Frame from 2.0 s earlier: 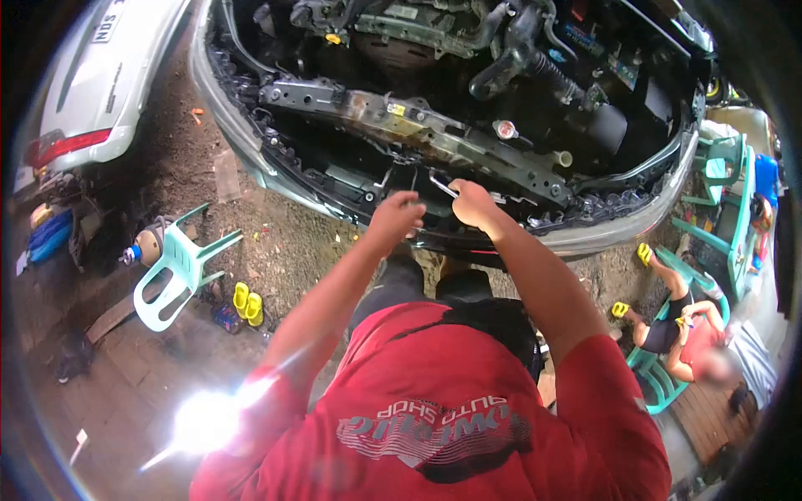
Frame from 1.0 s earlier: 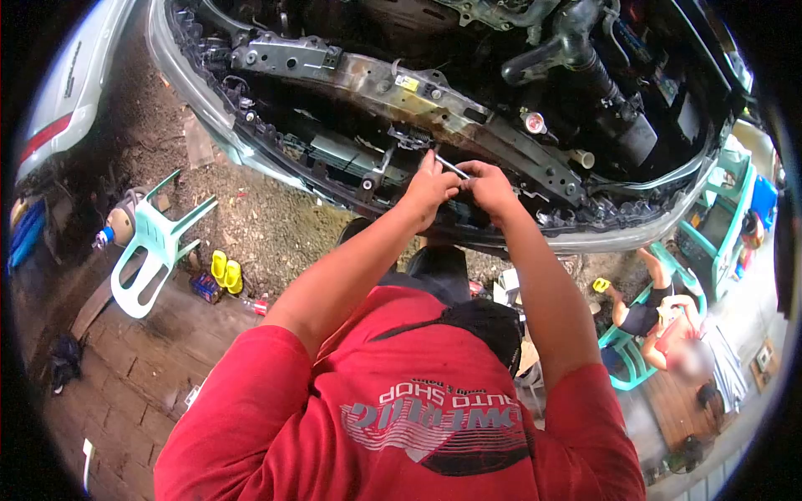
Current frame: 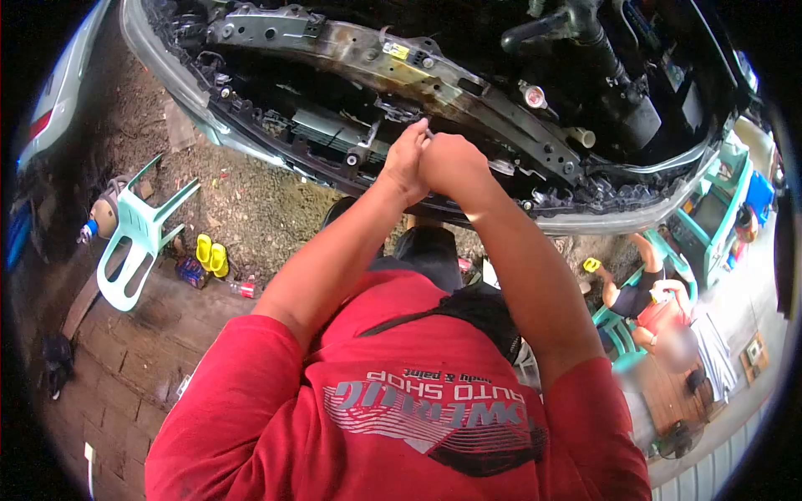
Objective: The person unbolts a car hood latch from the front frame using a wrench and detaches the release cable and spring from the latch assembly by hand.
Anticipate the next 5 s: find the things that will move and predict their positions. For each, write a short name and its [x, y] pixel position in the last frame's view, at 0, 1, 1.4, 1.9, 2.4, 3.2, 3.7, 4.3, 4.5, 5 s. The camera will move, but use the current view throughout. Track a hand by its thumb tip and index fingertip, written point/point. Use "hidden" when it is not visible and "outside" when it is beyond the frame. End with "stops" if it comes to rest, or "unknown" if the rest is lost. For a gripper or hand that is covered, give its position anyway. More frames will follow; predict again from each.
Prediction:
left hand: [422, 122]/[450, 134] [437, 142]/[440, 142] [452, 151]/[436, 136] [455, 146]/[442, 140] [445, 133]/[438, 128] [428, 134]/[445, 140] [445, 145]/[430, 127] [453, 135]/[423, 131] [451, 134]/[420, 133] [435, 130]/[440, 126]
right hand: [428, 157]/[438, 159] [447, 164]/[453, 157] [456, 153]/[458, 147] [452, 155]/[459, 150] [445, 156]/[450, 153] [422, 152]/[439, 148] [446, 157]/[453, 151] [444, 153]/[449, 149] [444, 153]/[456, 153] [437, 158]/[442, 151]

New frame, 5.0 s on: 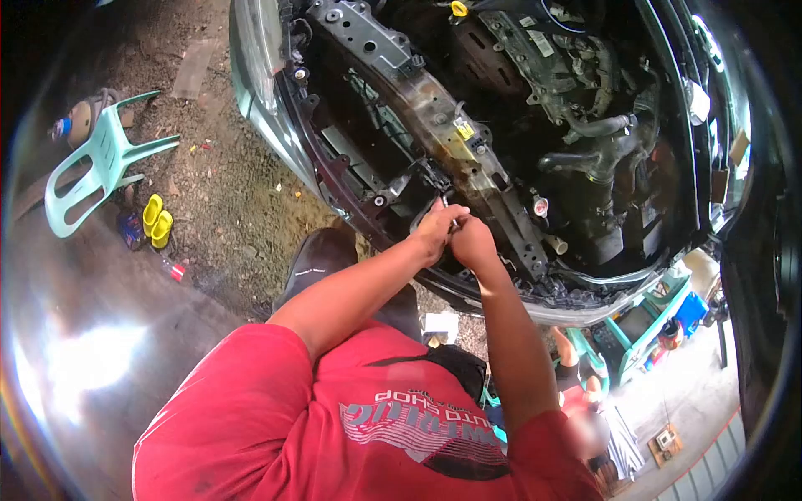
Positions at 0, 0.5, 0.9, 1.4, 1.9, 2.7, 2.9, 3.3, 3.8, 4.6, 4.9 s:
silver L-shaped socket wrench: [451, 217] [447, 200] [451, 222] [450, 210] [449, 211] [448, 206] [449, 221] [452, 210] [449, 212] [462, 222] [448, 224]
left hand: [463, 207]/[462, 203] [460, 202]/[461, 197] [456, 205]/[467, 214] [472, 219]/[443, 195] [474, 221]/[434, 197] [453, 192]/[470, 208] [457, 205]/[468, 219] [469, 226]/[454, 206] [468, 225]/[438, 199] [470, 214]/[468, 218] [461, 202]/[480, 206]
right hand: [451, 229]/[454, 224] [449, 207]/[453, 209] [447, 228]/[455, 218] [454, 228]/[458, 223] [444, 228]/[448, 227] [444, 206]/[451, 214] [444, 225]/[451, 227] [458, 227]/[461, 226] [451, 223]/[457, 224] [455, 238]/[463, 235] [457, 239]/[462, 235]

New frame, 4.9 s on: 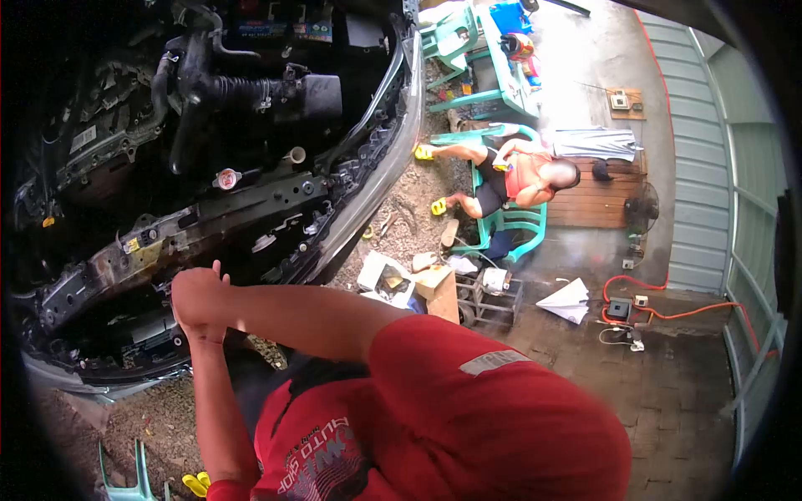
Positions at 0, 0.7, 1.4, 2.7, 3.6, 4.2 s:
silver L-shaped socket wrench: [213, 284] [214, 307] [204, 302] [204, 301] [204, 304] [198, 297]
left hand: [181, 282]/[194, 259] [191, 309]/[192, 302] [217, 328]/[210, 319] [210, 325]/[207, 326] [209, 323]/[196, 317] [211, 309]/[193, 304]
right hand: [195, 316]/[200, 302] [207, 290]/[208, 292] [190, 278]/[193, 286] [194, 276]/[193, 281] [210, 309]/[205, 313] [213, 317]/[221, 306]

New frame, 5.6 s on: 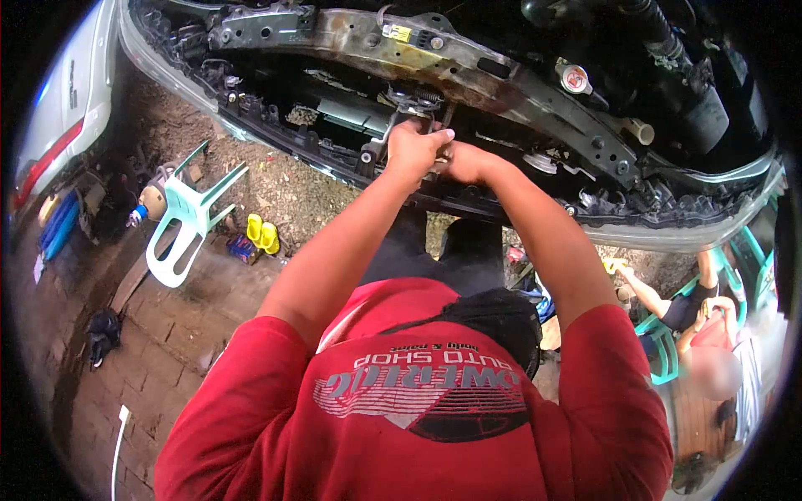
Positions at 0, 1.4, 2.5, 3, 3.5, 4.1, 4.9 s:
right hand: [431, 170]/[425, 160] [435, 186]/[416, 169] [431, 171]/[428, 160] [444, 167]/[437, 161] [426, 164]/[422, 164] [431, 168]/[426, 159] [432, 176]/[433, 180]

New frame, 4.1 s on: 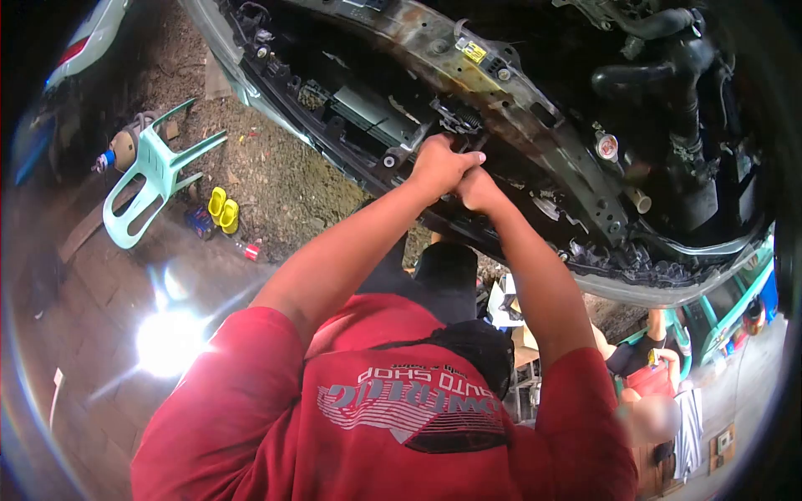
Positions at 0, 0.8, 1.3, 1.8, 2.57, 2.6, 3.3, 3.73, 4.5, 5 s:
right hand: [442, 188]/[437, 178] [444, 196]/[441, 200] [444, 190]/[451, 197] [443, 203]/[439, 194] [445, 189]/[443, 185] [443, 187]/[442, 183] [435, 201]/[429, 189] [442, 188]/[447, 180] [446, 185]/[453, 179] [446, 204]/[437, 195]

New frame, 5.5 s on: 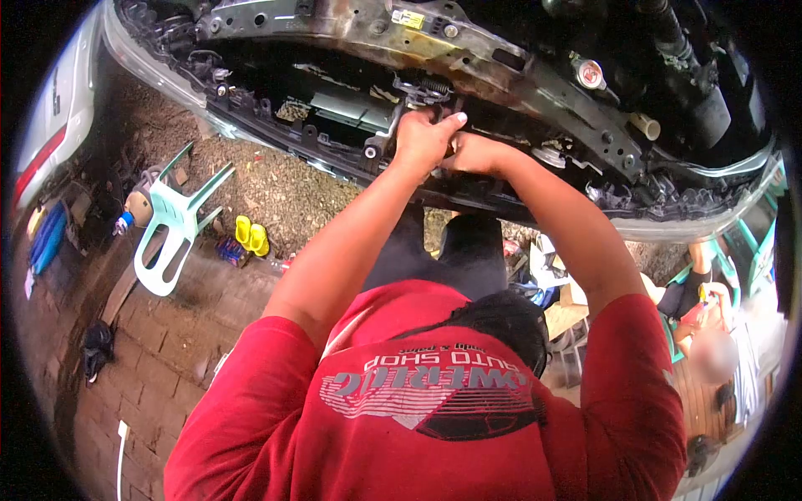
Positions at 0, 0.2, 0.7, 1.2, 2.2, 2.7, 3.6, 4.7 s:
left hand: [463, 117]/[452, 122] [465, 117]/[455, 122] [464, 118]/[456, 119] [466, 119]/[454, 121] [464, 120]/[449, 119] [463, 119]/[450, 117] [466, 122]/[456, 124] [469, 131]/[456, 103]
right hand: [440, 171]/[434, 160] [438, 168]/[432, 156] [436, 165]/[441, 157] [431, 162]/[437, 151] [430, 160]/[433, 152] [435, 150]/[431, 147] [445, 142]/[445, 145] [446, 135]/[444, 143]

